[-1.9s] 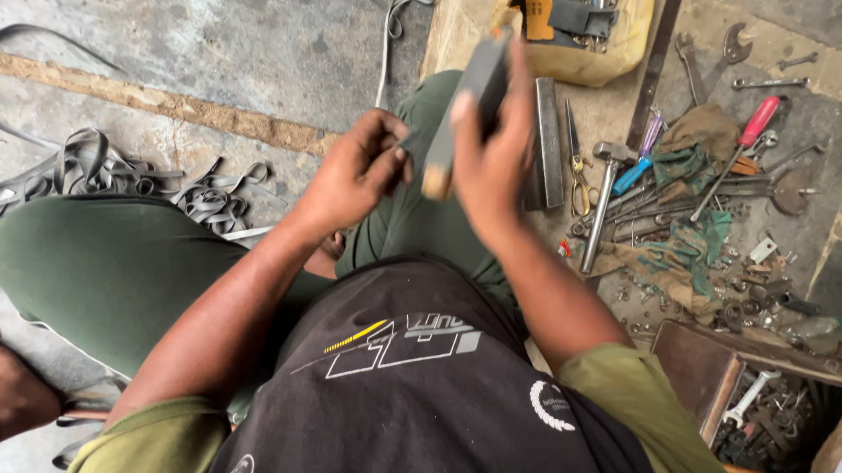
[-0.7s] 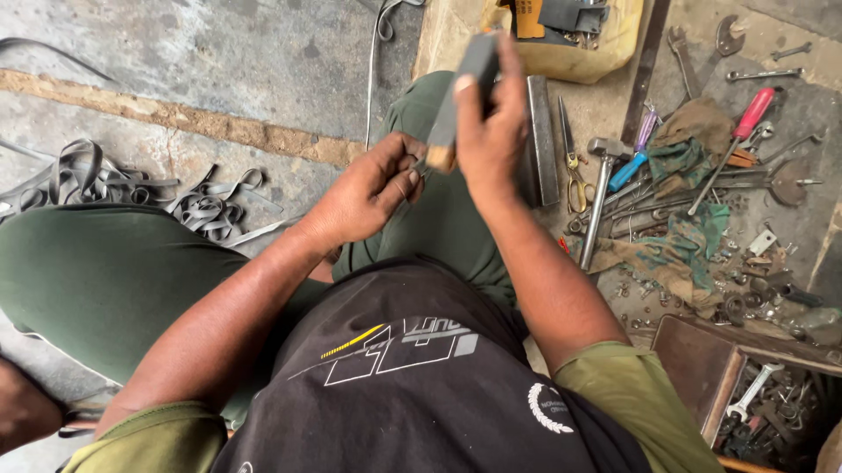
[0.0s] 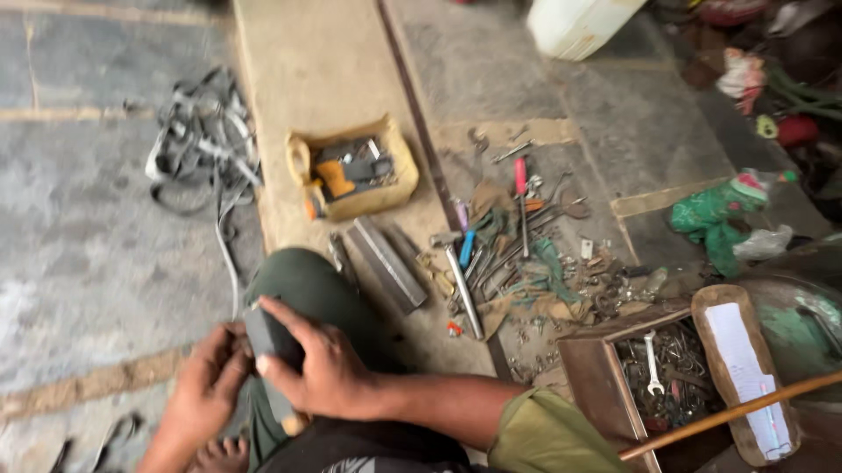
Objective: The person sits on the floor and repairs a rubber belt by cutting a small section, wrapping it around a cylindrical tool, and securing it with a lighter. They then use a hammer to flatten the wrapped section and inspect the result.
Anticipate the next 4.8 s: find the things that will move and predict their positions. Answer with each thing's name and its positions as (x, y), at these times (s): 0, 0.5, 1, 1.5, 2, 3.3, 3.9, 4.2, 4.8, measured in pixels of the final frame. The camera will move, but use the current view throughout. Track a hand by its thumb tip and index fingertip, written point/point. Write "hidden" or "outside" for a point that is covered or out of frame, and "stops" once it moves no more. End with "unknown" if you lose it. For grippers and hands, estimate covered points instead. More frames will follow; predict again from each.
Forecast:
grey sandpaper-wrapped wooden block: (276, 365) (286, 316) (295, 291) (283, 335) (274, 364) (296, 306) (290, 333) (318, 312) (280, 320)
left hand: (253, 352)/(260, 330) (271, 349)/(274, 327) (269, 342)/(272, 327) (253, 335)/(254, 322) (251, 340)/(256, 323) (273, 340)/(271, 321) (242, 342)/(244, 323) (269, 347)/(271, 329) (263, 334)/(262, 316)
right hand: (273, 331)/(280, 273) (281, 304)/(294, 252) (282, 298)/(301, 244) (275, 321)/(290, 262) (275, 339)/(283, 278) (288, 308)/(297, 252) (306, 321)/(303, 263) (316, 293)/(322, 235) (281, 300)/(292, 249)

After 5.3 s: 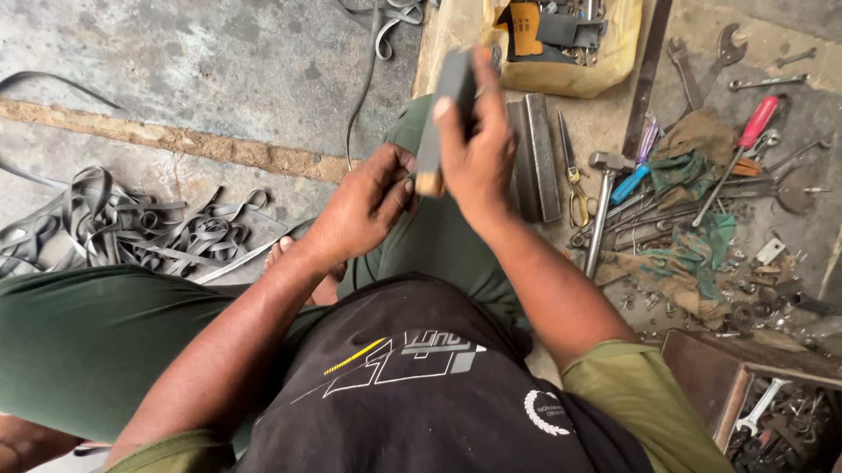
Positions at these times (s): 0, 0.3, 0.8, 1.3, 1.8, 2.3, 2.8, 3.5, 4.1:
grey sandpaper-wrapped wooden block: (445, 122) (413, 199) (435, 161) (472, 119) (451, 161) (430, 161) (441, 163) (441, 173) (452, 129)
long grey rubber strip: (390, 172) (388, 175) (404, 180) (420, 185) (394, 165) (398, 181) (405, 184) (393, 174) (401, 175)
left hand: (407, 183)/(412, 171) (396, 181)/(404, 166) (408, 197)/(422, 181) (410, 193)/(422, 169) (386, 185)/(390, 129) (398, 185)/(403, 187) (400, 187)/(405, 192) (385, 182)/(392, 176) (388, 189)/(394, 177)
right hand: (441, 125)/(479, 72) (418, 172)/(450, 113) (432, 139)/(470, 79) (469, 121)/(506, 73) (425, 165)/(441, 125) (408, 177)/(428, 120) (417, 175)/(431, 128) (435, 173)/(468, 103) (431, 129)/(472, 75)

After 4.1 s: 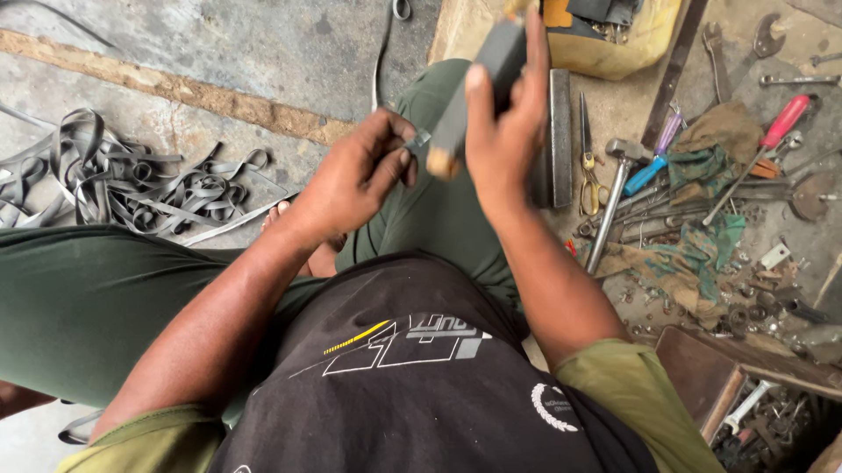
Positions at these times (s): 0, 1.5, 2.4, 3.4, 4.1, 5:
grey sandpaper-wrapped wooden block: (476, 95) (425, 164) (448, 124) (476, 99) (452, 126) (486, 106)
long grey rubber strip: (416, 142) (399, 151) (414, 157) (412, 142) (417, 153) (433, 174)
left hand: (401, 156)/(408, 143) (401, 159)/(415, 145) (409, 166)/(423, 153) (399, 151)/(409, 142) (413, 162)/(426, 150) (422, 182)/(437, 163)
right hand: (454, 93)/(503, 36) (429, 136)/(465, 79) (446, 102)/(489, 47) (465, 96)/(518, 45) (450, 104)/(495, 48) (486, 96)/(527, 50)

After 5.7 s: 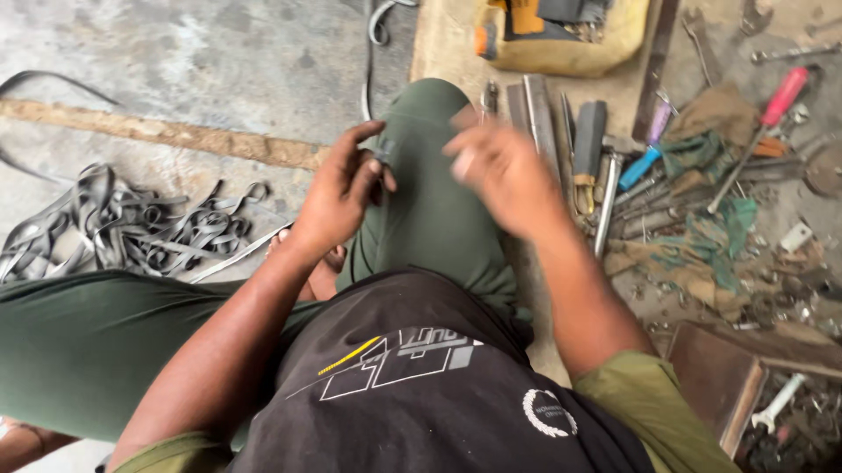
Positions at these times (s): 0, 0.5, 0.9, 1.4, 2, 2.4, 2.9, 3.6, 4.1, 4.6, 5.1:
grey sandpaper-wrapped wooden block: (588, 147) (588, 147) (588, 147) (588, 147) (588, 147) (588, 147) (588, 147) (576, 127) (427, 189) (440, 180) (440, 180)
long grey rubber strip: (376, 160) (392, 170) (387, 212) (423, 217) (403, 179) (401, 167) (403, 169) (405, 170) (426, 167) (445, 182) (452, 182)
small red and yellow glue tube: (569, 249) (569, 249) (569, 249) (569, 249) (558, 251) (577, 192) (595, 151) (541, 174) (484, 199) (485, 201) (484, 173)
left hand: (375, 164)/(380, 126) (386, 179)/(381, 122) (383, 203)/(403, 204) (410, 227)/(412, 234) (395, 193)/(398, 201) (388, 179)/(388, 188) (392, 182)/(392, 192) (397, 184)/(399, 192) (422, 187)/(423, 191) (433, 194)/(429, 205) (440, 193)/(434, 208)
right hand: (470, 170)/(471, 141) (415, 159)/(410, 149) (399, 193)/(408, 192) (457, 195)/(460, 204) (546, 251)/(559, 246) (574, 179)/(574, 166) (583, 150)/(595, 133) (583, 138)/(563, 139) (446, 214)/(459, 197) (458, 199)/(472, 173) (479, 178)/(482, 162)

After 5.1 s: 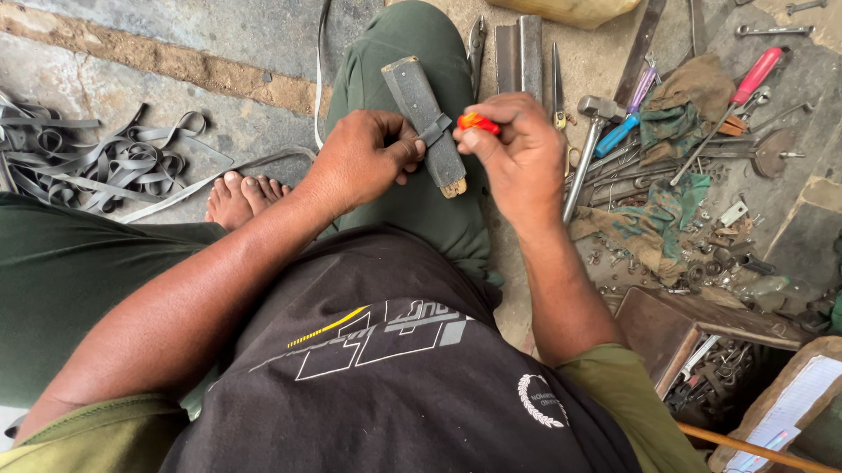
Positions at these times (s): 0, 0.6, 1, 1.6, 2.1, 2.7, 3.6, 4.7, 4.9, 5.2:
small red and yellow glue tube: (476, 124) (449, 120) (445, 128) (474, 106) (463, 125) (458, 123) (464, 127) (459, 130) (477, 110) (500, 120)
right hand: (467, 129)/(472, 110) (444, 127)/(448, 116) (440, 139)/(440, 117) (488, 106)/(470, 91) (468, 123)/(455, 113) (466, 125)/(451, 111) (468, 129)/(457, 113) (459, 130)/(451, 117) (480, 114)/(475, 81) (508, 113)/(509, 98)

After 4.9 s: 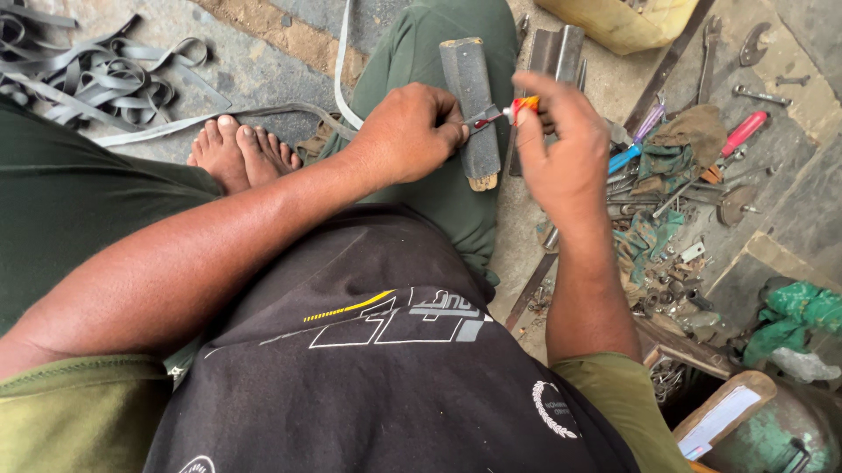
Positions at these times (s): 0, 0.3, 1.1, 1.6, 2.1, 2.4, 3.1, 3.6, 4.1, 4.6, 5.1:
long grey rubber strip: (480, 121) (476, 121) (467, 118) (468, 117) (469, 122) (463, 124) stops
small red and yellow glue tube: (524, 108) (535, 123) hidden hidden hidden hidden hidden (558, 214) stops
right hand: (523, 112)/(527, 79) (545, 118)/(549, 102) (528, 173)/(541, 146) (465, 190)/(471, 118) (476, 180)/(493, 103) (479, 178)/(496, 102) (466, 185)/(478, 113) (463, 181)/(475, 114) (459, 183)/(471, 117) (462, 179)/(476, 112) (460, 181)/(471, 119)

